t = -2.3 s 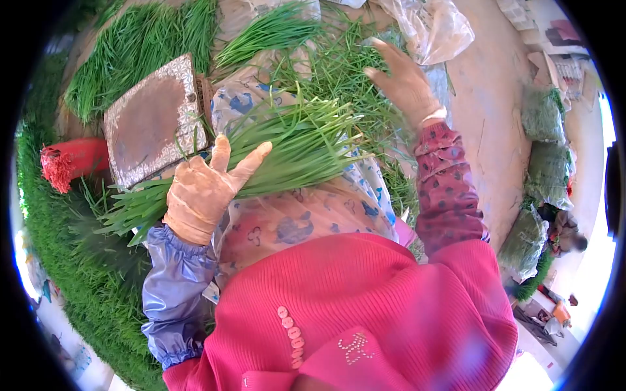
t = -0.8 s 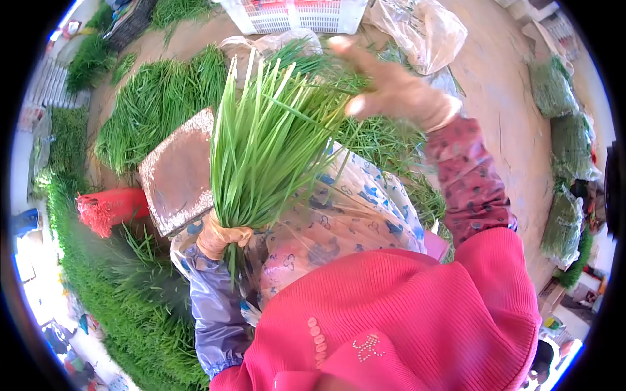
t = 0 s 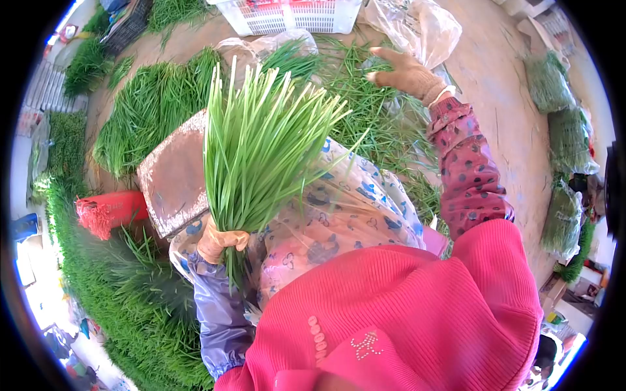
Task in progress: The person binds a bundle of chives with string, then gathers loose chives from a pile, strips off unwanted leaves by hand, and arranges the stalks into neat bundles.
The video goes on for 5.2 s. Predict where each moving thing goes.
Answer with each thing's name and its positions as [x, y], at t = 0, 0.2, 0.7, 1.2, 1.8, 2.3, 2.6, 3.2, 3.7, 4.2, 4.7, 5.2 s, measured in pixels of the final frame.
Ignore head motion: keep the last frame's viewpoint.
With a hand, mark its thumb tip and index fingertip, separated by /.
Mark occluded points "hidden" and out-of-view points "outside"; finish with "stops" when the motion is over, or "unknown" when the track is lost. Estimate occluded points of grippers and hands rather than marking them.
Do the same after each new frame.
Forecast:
bundle of trimmed chives: [254, 156] [258, 156] [230, 163] [234, 159] [249, 168] [264, 167] [271, 177] [273, 171] [269, 176] [245, 174] [226, 169] [214, 177]
left hand: [241, 240]/[247, 210] [249, 234]/[254, 212] [224, 237]/[227, 241] [238, 245]/[243, 219] [246, 250]/[248, 221] [252, 251]/[256, 216] [254, 257]/[259, 225] [251, 254]/[254, 223] [253, 253]/[256, 224] [237, 247]/[241, 231] [224, 235]/[223, 241] [208, 240]/[214, 246]
right hand: [374, 76]/[375, 50] [317, 93]/[302, 67] [352, 26]/[337, 21] [293, 71]/[291, 58] [298, 96]/[280, 77] [304, 92]/[279, 55] [292, 85]/[278, 64] [297, 93]/[280, 83] [292, 95]/[274, 83] [371, 34]/[370, 33] [309, 150]/[293, 137] [355, 111]/[349, 100]

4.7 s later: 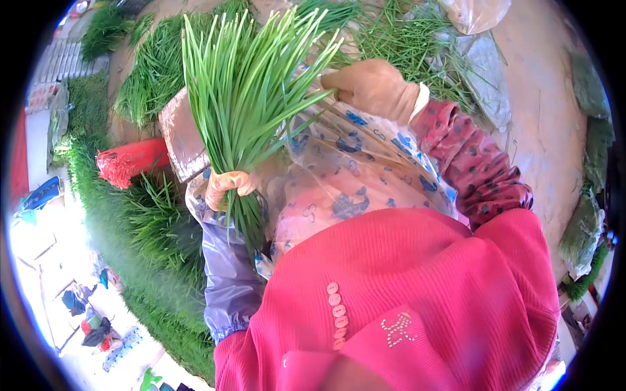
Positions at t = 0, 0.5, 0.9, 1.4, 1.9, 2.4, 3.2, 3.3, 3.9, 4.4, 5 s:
bundle of trimmed chives: [245, 108] [231, 115] [218, 112] [199, 108] [254, 125] [280, 152] [294, 136] [288, 139] [281, 140] [275, 140] [270, 142]
left hand: [237, 179]/[238, 186] [220, 184]/[226, 191] [219, 164]/[222, 178] [200, 163]/[206, 174] [239, 196]/[226, 155] [255, 239]/[238, 182] [301, 175]/[298, 146] [296, 171]/[293, 146] [292, 178]/[282, 150] [274, 175]/[278, 155] [267, 174]/[276, 157]
right hand: [341, 90]/[323, 74] [396, 52]/[390, 41] [288, 128]/[287, 119] [347, 40]/[328, 64] [265, 56]/[233, 84] [263, 66]/[234, 92] outside [325, 13]/[319, 21] [386, 2]/outside [318, 66]/[314, 56] [331, 103]/[316, 97]

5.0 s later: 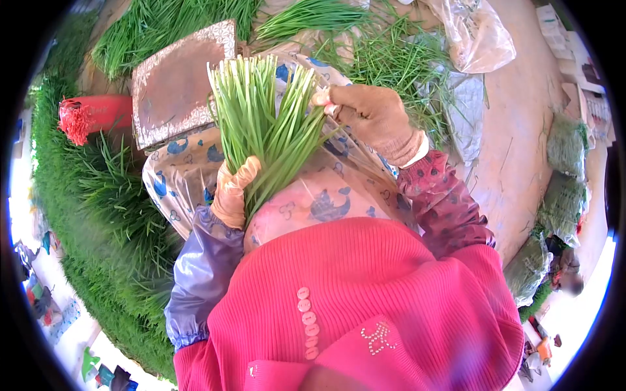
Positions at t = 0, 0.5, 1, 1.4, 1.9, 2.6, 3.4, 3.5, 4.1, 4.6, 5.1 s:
bundle of trimmed chives: [262, 129] [267, 130] [267, 132] [266, 130] [257, 137] [248, 153] [260, 142] [262, 141] [269, 131] [256, 137] [256, 146]
left hand: [252, 164]/[262, 146] [247, 155]/[262, 143] [251, 159]/[263, 140] [249, 159]/[263, 142] [235, 161]/[246, 145] [230, 159]/[241, 141] [248, 171]/[252, 142] [248, 170]/[253, 140] [272, 181]/[269, 142] [254, 182]/[257, 149] [265, 189]/[265, 149]
right hand: [339, 106]/[326, 96] [327, 124]/[326, 115] [342, 96]/[342, 97] [478, 50]/[483, 46] [301, 96]/[303, 82] [259, 126]/[241, 105] [367, 21]/[373, 14] [412, 34]/[421, 20] [272, 40]/[277, 23] [346, 166]/[331, 135] [289, 99]/[255, 51]

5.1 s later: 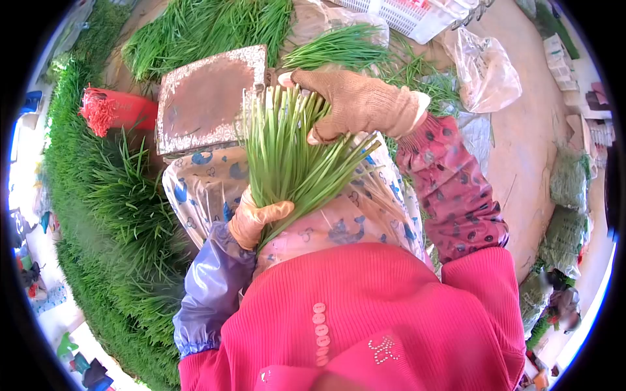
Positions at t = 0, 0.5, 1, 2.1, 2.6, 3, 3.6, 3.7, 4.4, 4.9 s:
bundle of trimmed chives: [286, 166] [294, 162] [289, 165] [281, 185] [271, 195] [287, 153] [294, 164] [300, 168] outside [243, 153]
left hand: [290, 206]/[292, 170] [290, 201]/[290, 173] [294, 201]/[291, 168] [280, 214]/[290, 177] [271, 204]/[280, 149] [254, 175]/[258, 129] [278, 112]/[279, 104] [287, 126]/[287, 119] [209, 146]/[194, 107] [195, 121]/[245, 49]
right hand: [322, 127]/[296, 81] [345, 80]/[340, 64] [339, 134]/[336, 130] [311, 159]/[291, 81] [288, 132]/[287, 114] [313, 56]/[307, 46] [274, 92]/[264, 71] [274, 105]/[263, 81] unknown

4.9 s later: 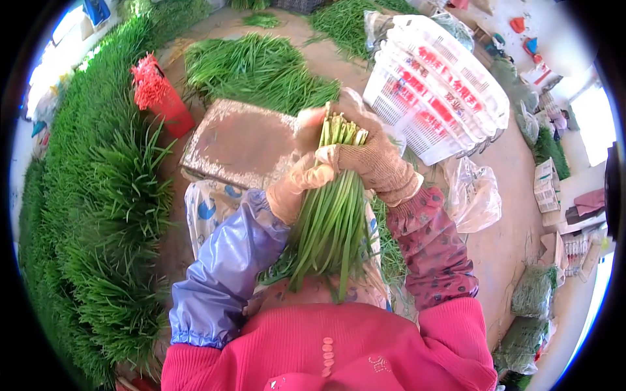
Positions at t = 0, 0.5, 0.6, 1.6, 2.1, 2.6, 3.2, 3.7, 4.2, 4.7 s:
bundle of trimmed chives: [333, 205] [326, 214] [321, 201] [272, 124] [373, 183] [393, 215] [389, 201] [389, 178] [289, 142] [270, 151]
red string: hidden hidden hidden hidden hidden hidden [159, 158] [245, 142] [218, 157] [218, 157]
left hand: [328, 172]/[348, 140] [342, 181]/[351, 170] [340, 160]/[346, 154] [245, 86]/[239, 80] [139, 124]/[135, 127] [144, 108]/[140, 113] [159, 161]/[160, 163] [238, 115]/[237, 115] [218, 117]/[220, 109] [184, 157]/[186, 142]
right hand: [326, 154]/[317, 112] [304, 125]/[304, 100] [314, 101]/[310, 81] [271, 135]/[270, 89] [384, 196]/[382, 172] [392, 232]/[398, 215] [392, 213]/[397, 192] [387, 188]/[397, 163] [294, 133]/[291, 117] [242, 150]/[245, 127]

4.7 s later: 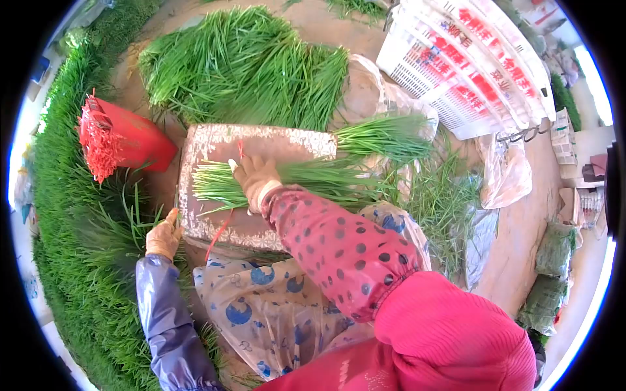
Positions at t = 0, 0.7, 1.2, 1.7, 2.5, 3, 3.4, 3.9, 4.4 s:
bundle of trimmed chives: [284, 181] [315, 191] stops
worn brown and white square board: [256, 188] [275, 189] stops
bunch of untrimmed chives: hidden hidden [327, 95] [327, 93] [343, 91] [353, 107] [343, 98] [338, 108] [340, 104]
left hand: [180, 230]/[173, 207] [166, 192]/[155, 163] [279, 84]/[271, 60] [327, 96]/[315, 75] [334, 99]/[331, 89] [354, 91]/[343, 77] [336, 81]/[340, 90] [328, 82]/[334, 94] [345, 110]/[324, 118]
right hand: [250, 205]/[242, 168] [395, 154]/[396, 143] [334, 103]/[343, 104] [325, 105]/[329, 100] [342, 94]/[346, 97] [356, 100]/[354, 106] [341, 95]/[358, 90] [350, 114]/[347, 114] [333, 108]/[326, 114]

